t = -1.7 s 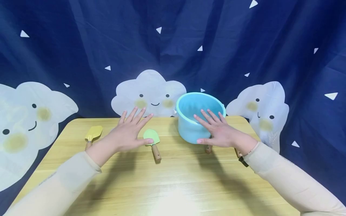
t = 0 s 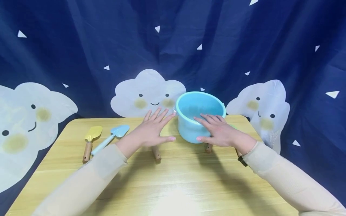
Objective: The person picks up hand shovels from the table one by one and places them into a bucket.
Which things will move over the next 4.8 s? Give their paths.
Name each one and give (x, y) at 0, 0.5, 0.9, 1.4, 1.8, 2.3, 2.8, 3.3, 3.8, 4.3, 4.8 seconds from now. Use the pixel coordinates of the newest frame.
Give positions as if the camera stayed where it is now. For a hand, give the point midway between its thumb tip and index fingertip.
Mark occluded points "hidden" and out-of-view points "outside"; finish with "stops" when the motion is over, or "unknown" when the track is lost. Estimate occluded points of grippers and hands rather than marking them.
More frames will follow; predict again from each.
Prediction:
left hand: (174, 125) (181, 125) (185, 123) (189, 121) (191, 122) (189, 122) (189, 123) (189, 123) (189, 123) (187, 125) (186, 127)

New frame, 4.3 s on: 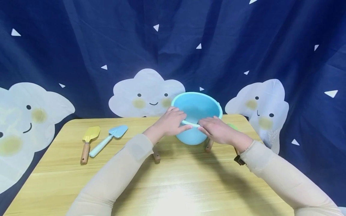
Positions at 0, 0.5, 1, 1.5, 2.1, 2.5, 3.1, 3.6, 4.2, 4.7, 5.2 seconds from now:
light blue plastic bucket: (196, 118) (194, 119) (192, 120) (190, 121) (187, 122) (183, 122) (179, 123) (177, 123) (173, 124) (171, 124) (169, 124)
left hand: (187, 125) (185, 127) (183, 128) (180, 130) (176, 132) (173, 132) (169, 133) (167, 134) (164, 135) (161, 136) (159, 137)
right hand: (199, 131) (197, 132) (195, 134) (193, 135) (190, 136) (187, 137) (183, 138) (181, 138) (178, 139) (176, 139) (174, 140)

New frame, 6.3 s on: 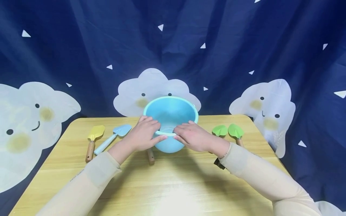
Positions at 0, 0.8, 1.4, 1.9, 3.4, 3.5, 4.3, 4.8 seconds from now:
left hand: (160, 136) (160, 137) (160, 138) (160, 141) (161, 144) (161, 143) (155, 132) (145, 125)
right hand: (176, 140) (175, 140) (176, 141) (176, 144) (176, 147) stops

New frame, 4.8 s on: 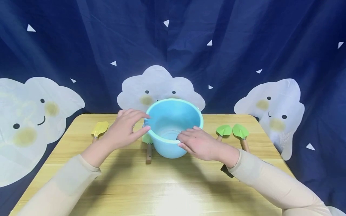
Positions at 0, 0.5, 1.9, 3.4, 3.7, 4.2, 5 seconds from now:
left hand: (148, 123) (135, 123) (114, 132) (113, 137) (113, 138) (111, 139) (112, 142)

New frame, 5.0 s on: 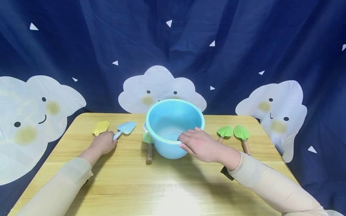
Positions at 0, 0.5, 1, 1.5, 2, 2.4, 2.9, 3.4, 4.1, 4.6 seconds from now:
light blue hand shovel: (118, 134) (118, 135) (119, 135) (118, 135) (118, 134) (118, 134) (116, 132) (115, 133) (113, 131) (112, 121)
left hand: (113, 141) (113, 141) (115, 139) (113, 139) (114, 137) (114, 135) (114, 135) (113, 135) (111, 133) (110, 124)

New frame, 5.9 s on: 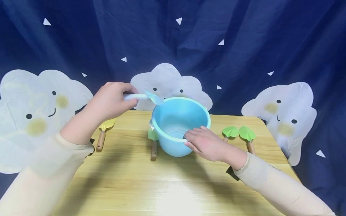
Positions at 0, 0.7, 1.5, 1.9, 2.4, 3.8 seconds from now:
light blue hand shovel: (141, 97) (158, 106) (172, 113) (175, 116) (176, 117) (183, 125)
left hand: (134, 98) (155, 108) (170, 115) (173, 116) (176, 117) (180, 124)

